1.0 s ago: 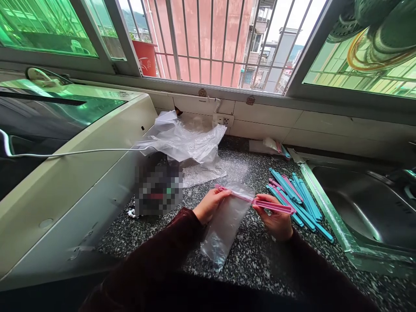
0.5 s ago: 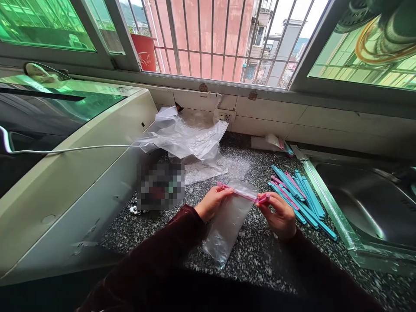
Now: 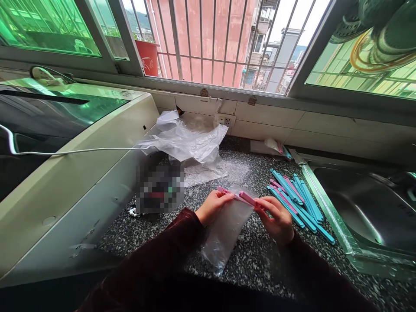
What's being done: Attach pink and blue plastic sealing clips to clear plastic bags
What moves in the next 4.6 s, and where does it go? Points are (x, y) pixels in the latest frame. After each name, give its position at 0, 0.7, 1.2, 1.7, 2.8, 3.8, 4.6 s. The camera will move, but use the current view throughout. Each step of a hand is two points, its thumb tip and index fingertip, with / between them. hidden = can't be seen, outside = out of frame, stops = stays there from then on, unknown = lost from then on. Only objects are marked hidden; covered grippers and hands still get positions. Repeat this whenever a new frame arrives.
pink sealing clip: (240, 197) (239, 196) (240, 198) (239, 202) (240, 201) (235, 188) (236, 198)
left hand: (236, 195)/(237, 201) (239, 198)/(241, 199) (233, 189)/(229, 197) (238, 196)/(233, 198) (235, 191)/(230, 197) (231, 188)/(233, 191) (236, 195)/(236, 200)
right hand: (257, 208)/(254, 201) (256, 207)/(249, 198) (255, 205)/(255, 195) (248, 211)/(250, 215) (250, 207)/(250, 210) (240, 213)/(238, 213) (249, 207)/(249, 204)

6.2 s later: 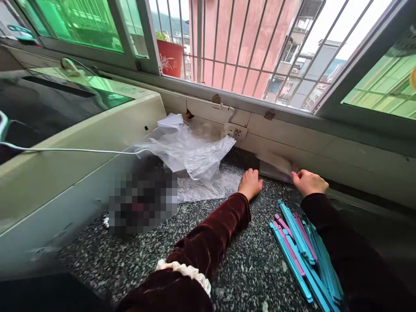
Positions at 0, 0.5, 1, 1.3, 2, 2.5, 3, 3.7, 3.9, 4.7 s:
wide clear plastic bag: hidden (194, 155) (194, 155) (212, 176) (242, 227) (225, 237) (229, 243) (241, 236) (241, 241) (242, 252)
left hand: (261, 181)/(258, 174) (212, 191)/(215, 177) (207, 191)/(209, 179) (192, 198)/(192, 185) (219, 225)/(217, 228) (190, 199)/(190, 202) (208, 200)/(203, 205) (205, 229)/(205, 215) (197, 218)/(198, 221) (186, 244)/(186, 241)
right hand: (291, 172)/(296, 178) (211, 148)/(212, 145) (208, 148)/(213, 152) (234, 210)/(234, 211) (257, 272)/(256, 275) (267, 298)/(269, 302) (260, 232)/(261, 237) (282, 232)/(281, 237) (286, 233)/(286, 236) outside

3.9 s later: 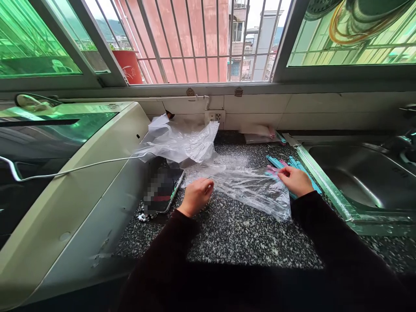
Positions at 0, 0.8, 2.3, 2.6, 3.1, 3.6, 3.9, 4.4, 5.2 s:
wide clear plastic bag: (248, 190) (251, 195) (245, 158) (247, 180) (236, 202) (243, 204) (240, 204) (243, 209) (215, 194)
left hand: (211, 186)/(212, 189) (210, 207)/(209, 207) (226, 206)/(231, 204) (232, 228)/(230, 232) (239, 225)/(237, 213) (238, 226)/(237, 210) (249, 267)/(248, 241) (235, 251)/(241, 254) (191, 188)/(190, 193)
right hand: (277, 174)/(277, 176) (291, 218)/(298, 225) (283, 186)/(281, 189) (283, 211)/(279, 211) (269, 215)/(270, 214) (293, 215)/(292, 218) (282, 215)/(287, 219) (288, 239)/(278, 215) (243, 197)/(245, 200)

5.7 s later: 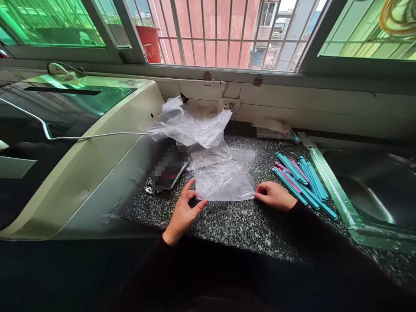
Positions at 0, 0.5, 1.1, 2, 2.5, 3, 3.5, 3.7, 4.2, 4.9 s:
wide clear plastic bag: (223, 179) (225, 187) (223, 190) (238, 190) (238, 189) (234, 194) (236, 195) (236, 197) (235, 201) (235, 200)
left hand: (203, 199)/(191, 179) (204, 205)/(204, 188) (196, 214)/(198, 200) (213, 187)/(214, 186) (218, 166)/(213, 162) (216, 214)/(219, 211) (214, 210)/(218, 201) (213, 210)/(217, 210) (221, 215)/(221, 206) (232, 225)/(235, 208)
right hand: (255, 194)/(259, 198) (250, 201)/(249, 196) (253, 194)/(253, 199) (260, 198)/(255, 185) (267, 181)/(269, 179) (250, 206)/(253, 209) (250, 212)/(253, 218) (250, 219)/(251, 219) (248, 190)/(249, 190) (246, 175)/(245, 176)

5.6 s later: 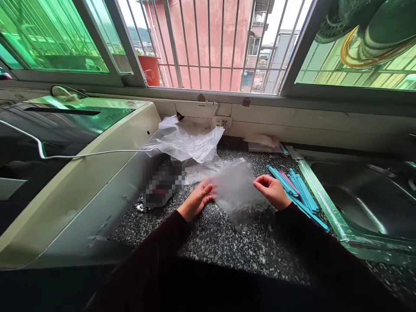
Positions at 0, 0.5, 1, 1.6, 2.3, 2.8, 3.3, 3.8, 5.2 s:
wide clear plastic bag: (235, 191) (230, 199) (229, 190) (229, 196) (228, 200) (229, 189) (226, 192) (225, 217) (226, 194)
left hand: (215, 184)/(216, 179) (220, 184)/(223, 184) (219, 187)/(221, 185) (215, 184)/(217, 187) (218, 187)/(223, 187) (218, 178)/(218, 178) (218, 180)/(214, 182) (226, 192)/(226, 187) (222, 181)/(223, 183)
right hand: (252, 183)/(255, 185) (244, 188)/(243, 189) (242, 190)/(244, 191) (246, 188)/(249, 188) (240, 189)/(241, 189) (246, 185)/(249, 186) (242, 198)/(245, 199) (233, 196)/(234, 194) (237, 193)/(240, 196)

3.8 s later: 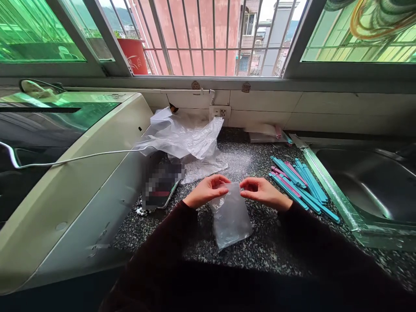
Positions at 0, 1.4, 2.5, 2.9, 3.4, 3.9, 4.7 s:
wide clear plastic bag: (231, 217) (230, 191) (226, 191) (226, 190) (227, 194) stops
pink sealing clip: (277, 170) (277, 170) (277, 170) (277, 170) (277, 170) (277, 170) (261, 166)
left hand: (231, 190)/(230, 184) (226, 178)/(226, 179) (223, 176)/(228, 181) (224, 178)/(227, 183) (226, 180)/(227, 188) stops
right hand: (238, 193)/(239, 190) (242, 189)/(245, 192) (241, 210)/(244, 211) (299, 172)/(299, 174) (295, 175)/(299, 178) (289, 174)/(294, 180) (265, 175)/(267, 183)

